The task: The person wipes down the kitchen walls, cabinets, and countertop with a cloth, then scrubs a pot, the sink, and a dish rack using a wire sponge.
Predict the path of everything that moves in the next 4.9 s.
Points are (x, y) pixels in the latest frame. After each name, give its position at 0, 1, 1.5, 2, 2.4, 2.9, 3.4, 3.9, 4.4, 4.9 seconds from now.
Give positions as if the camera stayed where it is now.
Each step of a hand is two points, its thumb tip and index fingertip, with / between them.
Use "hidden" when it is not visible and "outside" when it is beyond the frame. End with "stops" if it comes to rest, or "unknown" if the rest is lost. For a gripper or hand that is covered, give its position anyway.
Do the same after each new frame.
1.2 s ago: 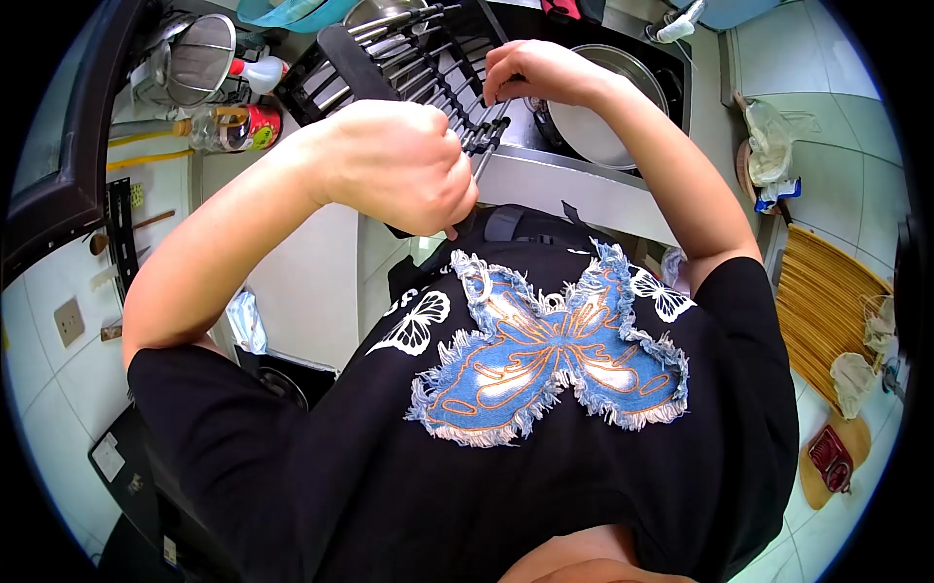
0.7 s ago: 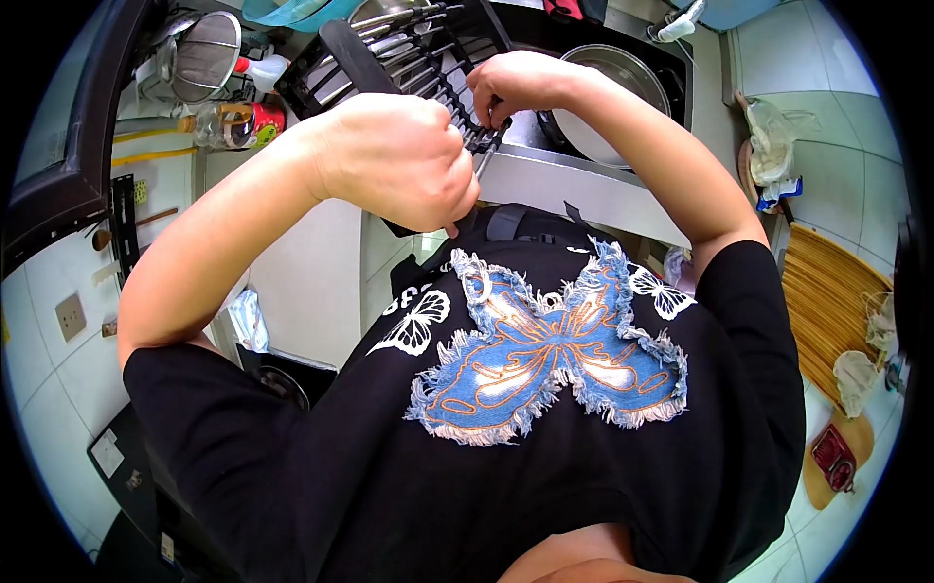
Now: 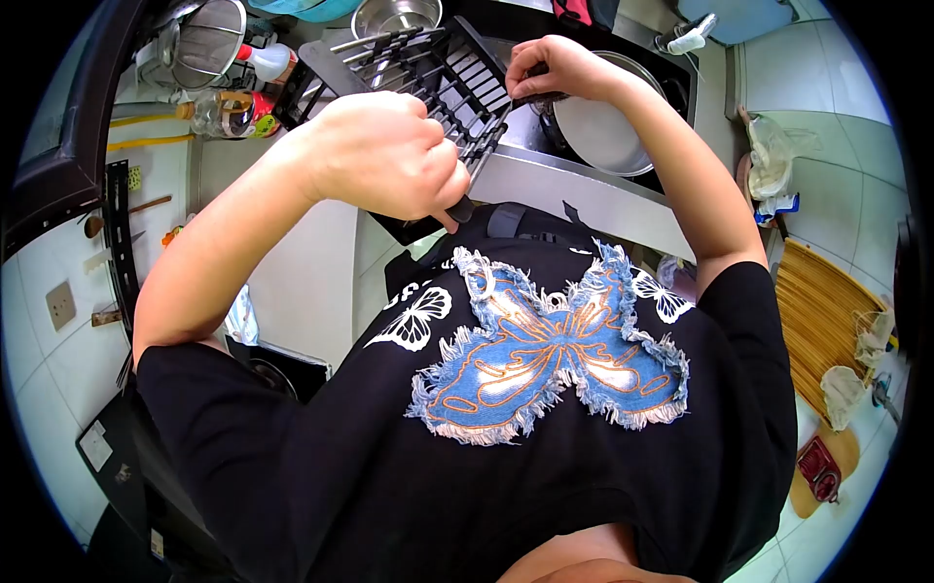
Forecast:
black dish rack with steel rods: (416, 87) (438, 131) (471, 106) (498, 98) (508, 101) (498, 91) (495, 94) (498, 106) (498, 110) (484, 106)
steel wire sponge: (537, 85) (570, 100) (577, 41) (545, 61) (552, 75) (560, 70) (544, 76) (558, 90) (548, 110) (531, 99)
left hand: (425, 189)/(416, 171) (431, 188)/(397, 140) (355, 119)/(351, 121) (449, 83)/(429, 81) (464, 71)/(445, 73) (477, 77)/(446, 74) (454, 68)/(434, 71) (450, 77)/(438, 85) (472, 88)/(453, 91) (478, 71)/(474, 80)
right hand: (516, 96)/(516, 91) (551, 84)/(549, 76) (569, 41)/(569, 22) (537, 49)/(536, 39) (538, 70)/(536, 60) (556, 70)/(554, 62) (530, 73)/(528, 63) (549, 84)/(547, 75) (529, 109)/(529, 101) (511, 107)/(525, 95)

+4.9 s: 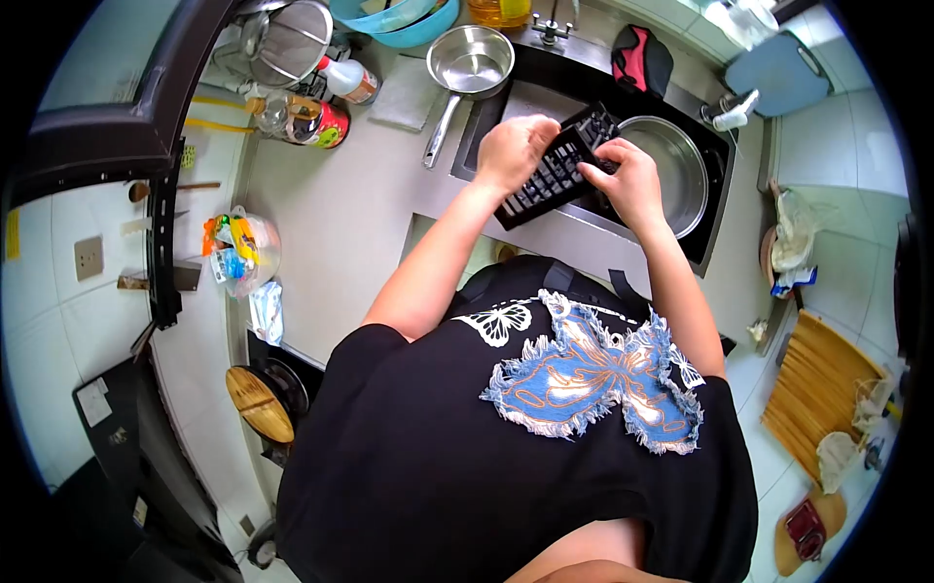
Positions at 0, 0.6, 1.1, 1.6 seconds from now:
steel wire sponge: (601, 163) (636, 170) (635, 154) (629, 145)
small steel saucepan: (470, 63) (465, 70) (339, 195) (271, 200)
left hand: (563, 132)/(554, 137) (462, 147)/(453, 150) (384, 270)/(381, 274) (322, 233)/(321, 239)
right hand: (584, 168)/(596, 158) (613, 161)/(621, 158) (608, 148)/(619, 146) (603, 141)/(613, 138)

